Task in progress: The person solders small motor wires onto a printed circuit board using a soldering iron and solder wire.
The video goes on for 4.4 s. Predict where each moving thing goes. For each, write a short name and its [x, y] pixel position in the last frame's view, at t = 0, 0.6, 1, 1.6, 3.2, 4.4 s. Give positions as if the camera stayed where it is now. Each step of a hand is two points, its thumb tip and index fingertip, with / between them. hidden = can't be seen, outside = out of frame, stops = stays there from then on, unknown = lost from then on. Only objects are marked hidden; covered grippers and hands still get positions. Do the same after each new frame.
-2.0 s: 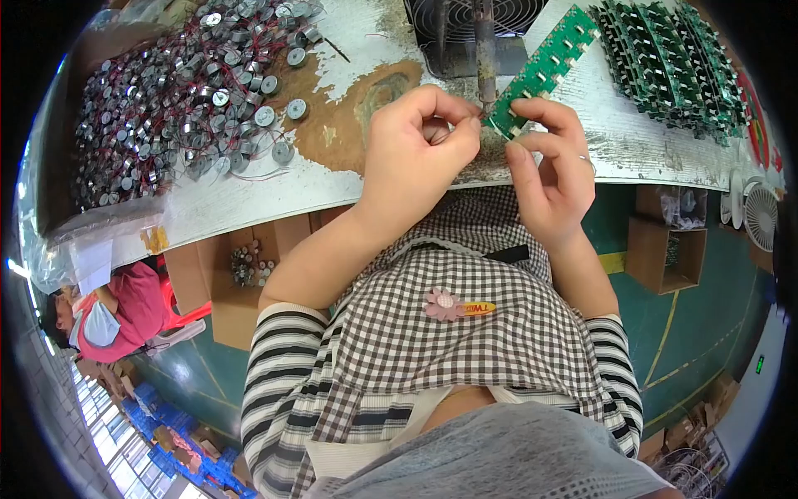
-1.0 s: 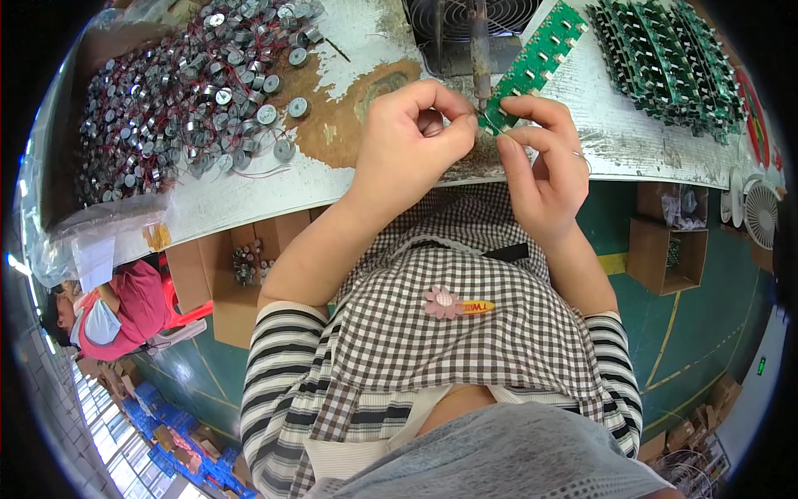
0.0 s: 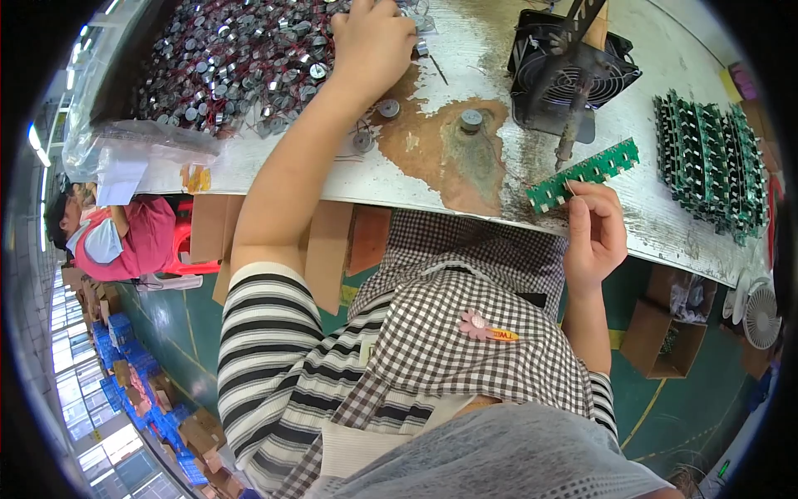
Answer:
green circuit board strip: [583, 175] [583, 167] [588, 171] [593, 166] [589, 158] [572, 176]
thin solder wire: [570, 190] [554, 187] [558, 199] [562, 191] [557, 188] [572, 191]
small silver motor with wires: hidden [470, 210] [492, 185] [503, 179] [504, 172] [480, 123]
left hand: [408, 45]/[400, 34] [508, 157]/[507, 154] [533, 182]/[524, 179] [540, 180]/[536, 177] [540, 181]/[531, 177] [399, 27]/[403, 19]
right hand: [575, 200]/[575, 199] [558, 202]/[564, 198] [563, 207]/[570, 208] [566, 202]/[573, 200] [561, 197]/[568, 195] [576, 200]/[579, 201]

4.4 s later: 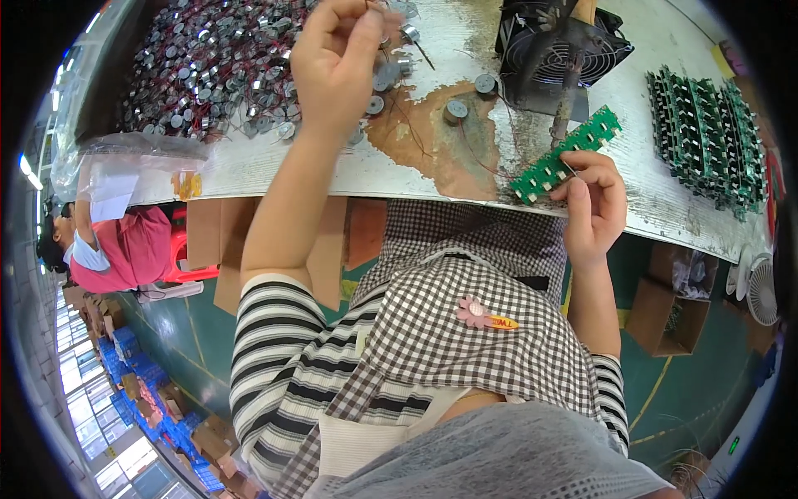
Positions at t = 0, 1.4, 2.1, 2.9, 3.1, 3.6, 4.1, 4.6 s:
green circuit board strip: [567, 153] [569, 151] [565, 148] [553, 164] [547, 167] [551, 165] [560, 154] [558, 164]
thin solder wire: [569, 168] [550, 174] [547, 166] [568, 174] [559, 173] [552, 174] [552, 158] [554, 170]
small silver motor with wires: hidden [500, 162] [500, 155] [468, 114] stops
small silver motor with wires: hidden hidden hidden [394, 85] [452, 184] [492, 163] [494, 157] [497, 151]
left hand: [376, 14]/[380, 5] [538, 165]/[532, 162] [534, 163]/[527, 161] [396, 64]/[398, 53] [488, 128]/[495, 124] [530, 161]/[521, 156] [539, 154]/[532, 149] [534, 160]/[532, 157]
right hand: [573, 177]/[576, 179] [554, 182]/[563, 179] [549, 177]/[557, 175] [571, 182]/[576, 180] [562, 186]/[567, 184] [556, 184]/[567, 180] [557, 171]/[565, 168] [559, 179]/[568, 178]

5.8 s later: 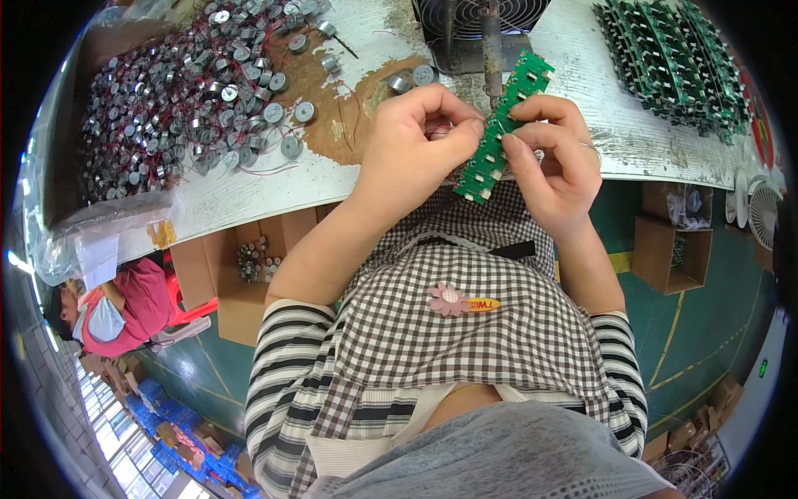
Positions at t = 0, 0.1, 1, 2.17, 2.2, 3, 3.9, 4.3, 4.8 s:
green circuit board strip: [505, 126] [504, 125] [503, 142] [484, 146] [485, 147] [495, 137] [500, 134] [505, 149] [484, 161]
small silver motor with wires: hidden hidden hidden [417, 147] [417, 147] [441, 127] [449, 122] [465, 132] [413, 117]
left hand: [478, 127]/[473, 125] [479, 127]/[475, 125] [451, 112]/[447, 85] [453, 129]/[451, 130] [460, 131]/[458, 132] [479, 124]/[475, 124] [486, 121]/[477, 125] [492, 143]/[482, 138] [339, 26]/[310, 43]
right hand: [508, 138]/[518, 135] [507, 135]/[518, 134] [539, 125]/[545, 128] [505, 143]/[515, 140] [506, 144]/[515, 141] [508, 131]/[517, 129] [511, 126]/[521, 123] [527, 125]/[537, 122] [530, 116]/[529, 117]

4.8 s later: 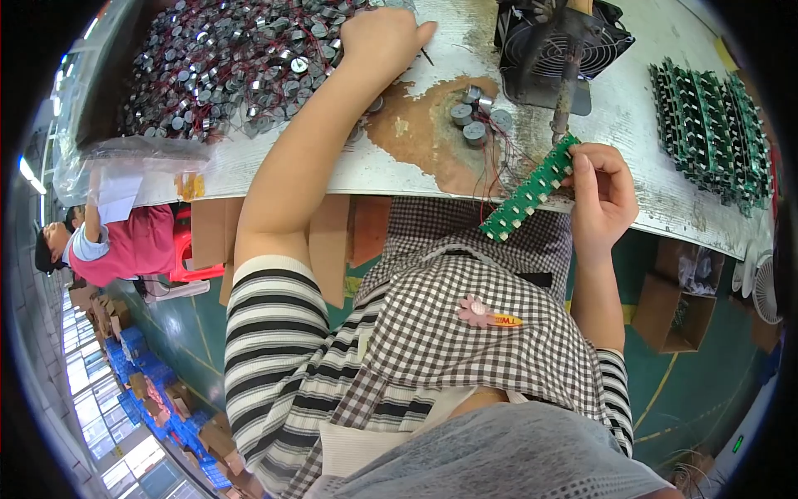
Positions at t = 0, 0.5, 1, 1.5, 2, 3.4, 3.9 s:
left hand: [424, 29]/[392, 37] [431, 107]/[425, 105] [506, 137]/[507, 138] [528, 154]/[520, 156] [542, 149]/[535, 148] [541, 144]/[526, 149] [543, 158]/[532, 153]
right hand: [581, 158]/[580, 158] [578, 162]/[582, 163] [555, 173]/[564, 172] [560, 172]/[568, 172] [562, 163]/[572, 161] [562, 167]/[568, 165] [568, 171]/[572, 172]

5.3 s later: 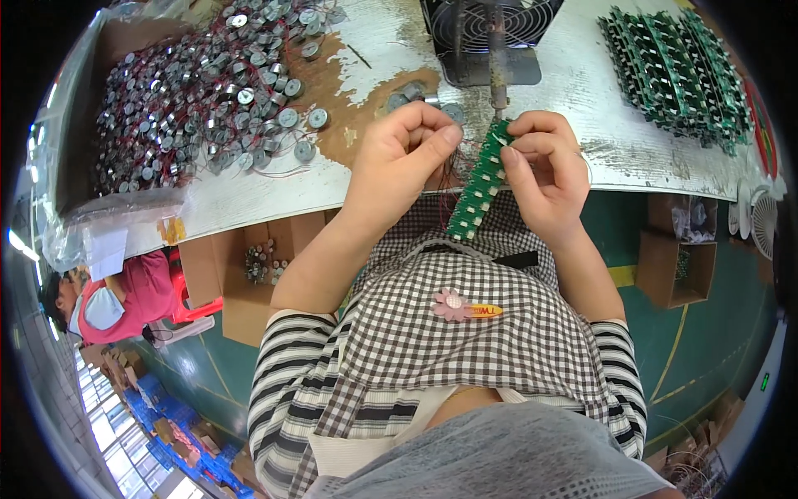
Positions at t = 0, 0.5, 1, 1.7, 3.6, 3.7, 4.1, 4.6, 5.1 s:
green circuit board strip: [481, 180] [486, 180] [485, 182] [485, 181] [376, 171] [376, 169] [390, 166] [395, 172] [403, 150]
left hand: [454, 133]/[455, 133] [488, 139]/[481, 136] [493, 139]/[486, 138] [492, 126]/[485, 123] [354, 158]/[372, 133] [350, 151]/[370, 132] [359, 130]/[381, 127] [367, 134]/[385, 130] [371, 133]/[393, 132]
right hand: [507, 150]/[514, 146] [513, 150]/[521, 145] [512, 151]/[522, 148] [512, 141]/[520, 138] [393, 169]/[401, 160] [396, 175]/[404, 168] [391, 180]/[399, 170] [397, 174]/[400, 163] [417, 159]/[422, 151]

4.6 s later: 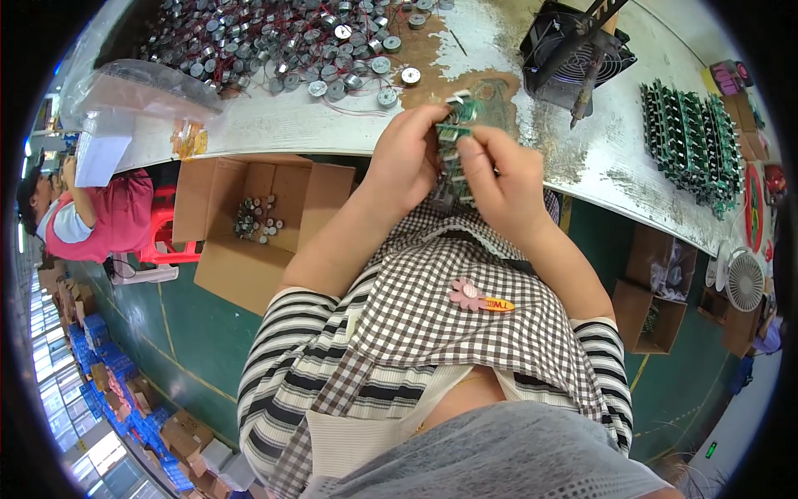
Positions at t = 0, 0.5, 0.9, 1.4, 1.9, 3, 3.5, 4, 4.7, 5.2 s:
green circuit board strip: [456, 143] [471, 126] [456, 135] [267, 197] hidden hidden hidden hidden hidden hidden
green circuit board strip: hidden hidden hidden hidden hidden [543, 134] [540, 151] [551, 138] [570, 123] [579, 118]
thin solder wire: hidden hidden hidden [516, 195] hidden [590, 205] hidden hidden hidden [561, 150]
left hand: [439, 105]/[455, 107] [447, 104]/[465, 110] [441, 136]/[455, 142] [288, 196]/[295, 191] [214, 156]/[202, 155] [540, 182]/[524, 191] [525, 174]/[510, 164] [409, 23]/[398, 18] outside [520, 149]/[521, 161]
right hand: [465, 142]/[468, 135] [483, 137]/[487, 133] [455, 160]/[463, 156] [471, 194]/[467, 175] [732, 179]/[739, 175] [546, 199]/[556, 192] [549, 185]/[547, 183] [563, 172]/[562, 172] [565, 163]/[568, 165] [563, 156]/[569, 158]

